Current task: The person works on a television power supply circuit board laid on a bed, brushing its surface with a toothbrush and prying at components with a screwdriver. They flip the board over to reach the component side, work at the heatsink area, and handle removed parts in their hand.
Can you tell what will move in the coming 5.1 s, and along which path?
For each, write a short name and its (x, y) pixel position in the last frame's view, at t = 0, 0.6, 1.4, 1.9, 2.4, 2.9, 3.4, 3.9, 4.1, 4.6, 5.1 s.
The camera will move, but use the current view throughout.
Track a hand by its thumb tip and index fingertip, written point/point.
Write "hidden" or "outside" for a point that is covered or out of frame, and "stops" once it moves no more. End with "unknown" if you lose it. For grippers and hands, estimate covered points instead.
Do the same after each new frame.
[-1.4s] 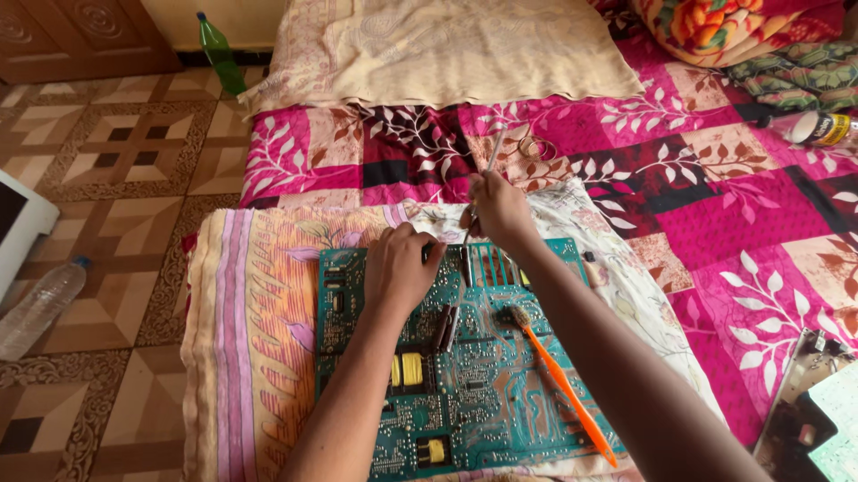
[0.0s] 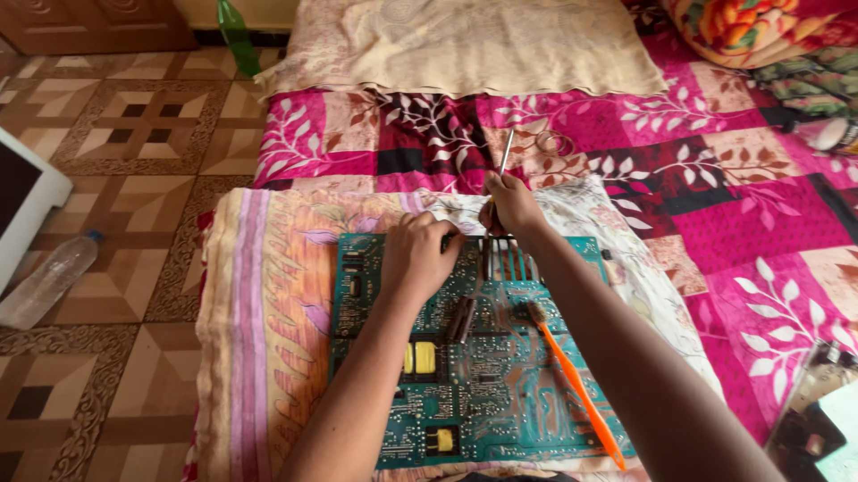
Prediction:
thin metal screwdriver: (497, 187) (502, 181) (524, 223) (512, 245) (513, 247) (501, 259) (499, 260) (531, 245) (538, 248) (583, 287) (627, 326)
orange toothbrush: (576, 383) (576, 383) (576, 383) (576, 383) (576, 383) (576, 383) (576, 383) (576, 383) (576, 383) (576, 383) (637, 376)
left hand: (467, 234)/(454, 227) (462, 229)/(454, 227) (479, 232)/(465, 242) (481, 231)/(469, 239) (480, 233)/(468, 240) (481, 232)/(470, 240) (477, 231)/(466, 240) (487, 251)/(469, 243) (485, 251)/(466, 241) (475, 316)/(442, 286) (434, 262)/(429, 260)
right hand: (484, 169)/(481, 192) (502, 166)/(499, 183) (515, 213)/(509, 224) (496, 247)/(497, 243) (499, 247)/(497, 245) (489, 262)/(489, 258) (490, 263)/(482, 264) (523, 239)/(511, 250) (536, 239)/(519, 249) (542, 349)/(553, 336) (618, 338)/(625, 320)

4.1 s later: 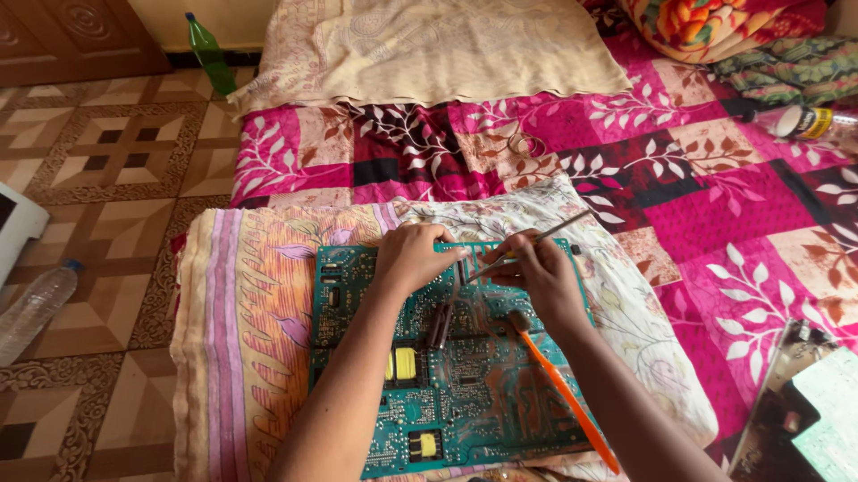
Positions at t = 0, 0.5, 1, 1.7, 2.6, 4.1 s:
power supply circuit board: (456, 355) (456, 355) (456, 355) (457, 355) (492, 260) (446, 322)
thin metal screwdriver: (526, 245) (575, 283) (623, 320) (613, 317) hidden (610, 286)
orange toothbrush: (564, 391) (564, 391) (638, 371) (629, 361) (669, 246) (598, 338)
left hand: (470, 251)/(451, 243) (465, 321)/(427, 292) (417, 267)/(413, 265) (379, 275)/(367, 245) (327, 288)/(310, 284) (449, 425)/(434, 390)
right hand: (522, 235)/(506, 247) (536, 351)/(547, 337) (615, 334)/(620, 315) (588, 320)/(595, 336) (646, 235)/(659, 217) (632, 302)/(615, 290)

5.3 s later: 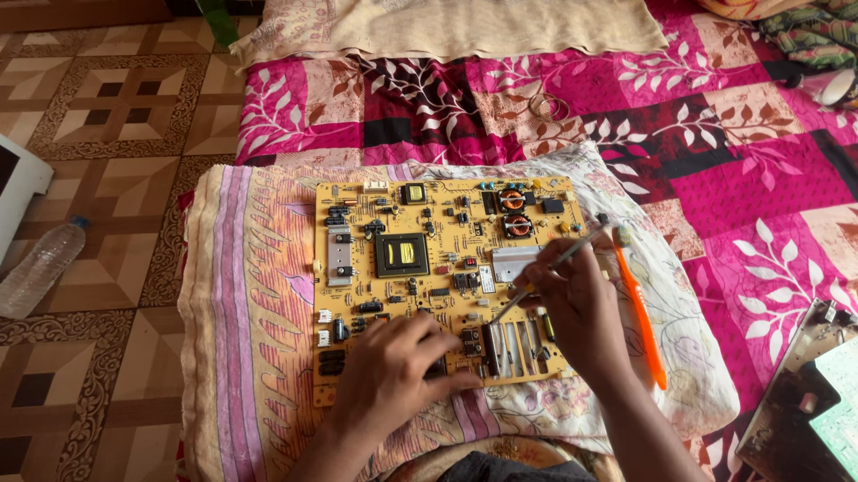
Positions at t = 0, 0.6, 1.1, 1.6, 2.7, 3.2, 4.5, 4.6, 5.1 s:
thin metal screwdriver: (547, 270) (555, 310) (618, 452) (546, 424) (548, 420) (535, 412) (541, 341) (538, 348) (535, 367)
left hand: (475, 380)/(447, 343) (443, 335)/(441, 322) (460, 357)/(455, 308) (491, 393)/(483, 291) (480, 359)/(504, 341) (479, 375)/(480, 317) (443, 323)/(462, 313) (466, 349)/(465, 323) (481, 379)/(466, 321)
right hand: (535, 269)/(539, 259) (547, 304)/(551, 291) (555, 437)/(564, 432) (538, 457)/(527, 441) (536, 408)/(523, 410) (524, 438)/(524, 429) (521, 334)/(521, 330) (515, 344)/(514, 342) (513, 370)/(519, 376)

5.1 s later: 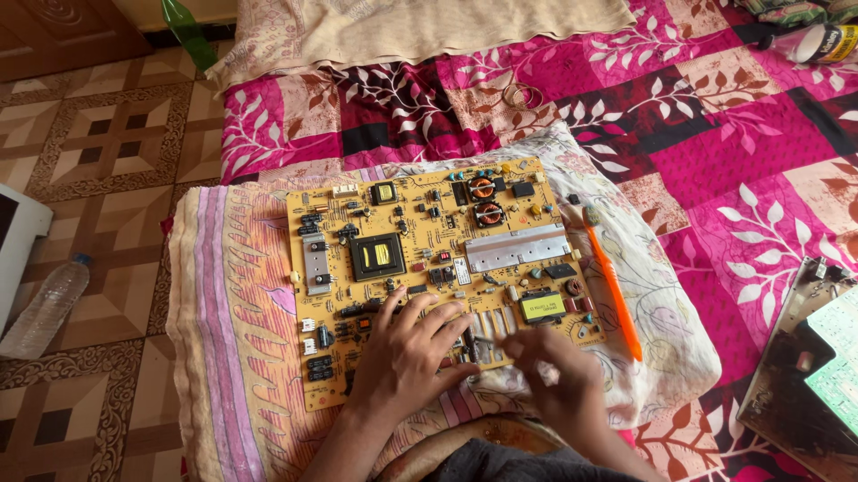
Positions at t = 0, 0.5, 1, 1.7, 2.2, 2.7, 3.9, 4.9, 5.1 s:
thin metal screwdriver: (536, 353) (517, 284) (533, 316) (520, 297) (553, 287) (562, 285) (545, 286) (534, 348) (535, 349)
left hand: (483, 371)/(463, 315) (483, 378)/(459, 319) (480, 392)/(461, 317) (483, 384)/(464, 320) (485, 374)/(454, 339) (474, 349)/(461, 351) (485, 375)/(466, 319) (507, 367)/(474, 307) (509, 356)/(475, 311)
right hand: (515, 358)/(521, 365) (504, 299)/(512, 295) (535, 315)/(544, 307) (506, 299)/(514, 299) (534, 288)/(546, 286) (551, 280)/(561, 280) (540, 289)/(548, 283) (497, 376)/(516, 338) (497, 378)/(514, 340)

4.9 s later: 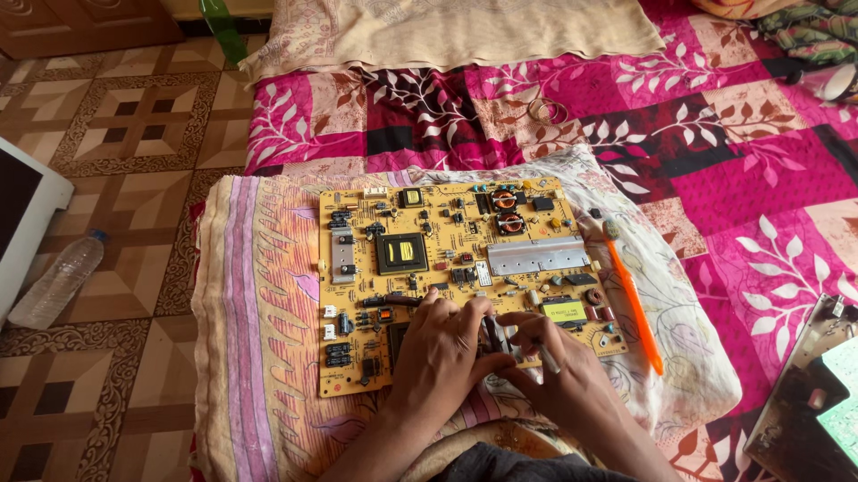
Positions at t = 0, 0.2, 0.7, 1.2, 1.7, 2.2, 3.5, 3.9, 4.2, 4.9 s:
thin metal screwdriver: (539, 348) (540, 349) (500, 348) (504, 352) (499, 329) (557, 299) (575, 282) (543, 266) (541, 276) (550, 313)
dark cylindrical capacitor: (492, 335) (492, 333) (491, 335) hidden hidden hidden (444, 346) stops
dark cylindrical capacitor: (404, 300) (404, 300) (404, 300) (404, 300) (404, 300) (404, 300) (492, 289) (485, 295) (477, 302) (474, 310)
left hand: (511, 365)/(484, 304) (513, 355)/(484, 309) (490, 353)/(486, 300) (496, 347)/(489, 293) (490, 355)/(498, 319) (479, 335)/(499, 343) (484, 307)/(489, 295) (487, 309)/(490, 297) (489, 314)/(492, 300) (488, 318)/(492, 309)
right hand: (500, 372)/(522, 337) (500, 374)/(521, 339) (492, 358)/(509, 327) (506, 358)/(502, 335) (495, 339)/(511, 305) (527, 308)/(546, 299) (572, 278)/(552, 292) (528, 265)/(519, 283) (529, 275)/(518, 296) (542, 304)/(529, 321)

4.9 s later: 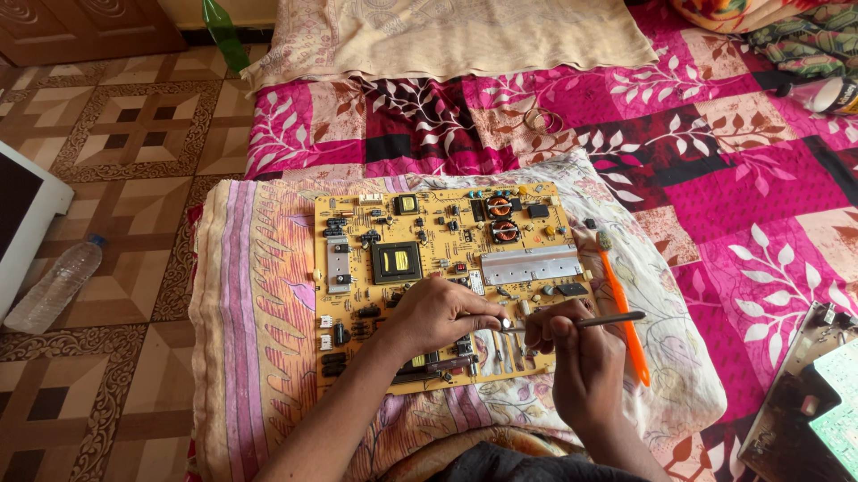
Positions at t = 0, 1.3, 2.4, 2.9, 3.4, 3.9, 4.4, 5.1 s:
thin metal screwdriver: (570, 323) (595, 311) (559, 314) (552, 314) (544, 316) stops
dark cylindrical capacitor: (496, 321) (482, 302) (465, 294) hidden hidden hidden (455, 300) hidden
left hand: (498, 328)/(502, 318) (498, 315)/(497, 305) (479, 305)/(468, 290) (461, 294)/(455, 294) (457, 312)/(424, 318) (454, 294)/(415, 321) (459, 316)/(469, 299) (458, 312)/(435, 294)
right hand: (561, 312)/(546, 331) (616, 308)/(590, 310) (565, 311)/(544, 313) (558, 311)/(537, 313) (549, 312)/(529, 315) stops

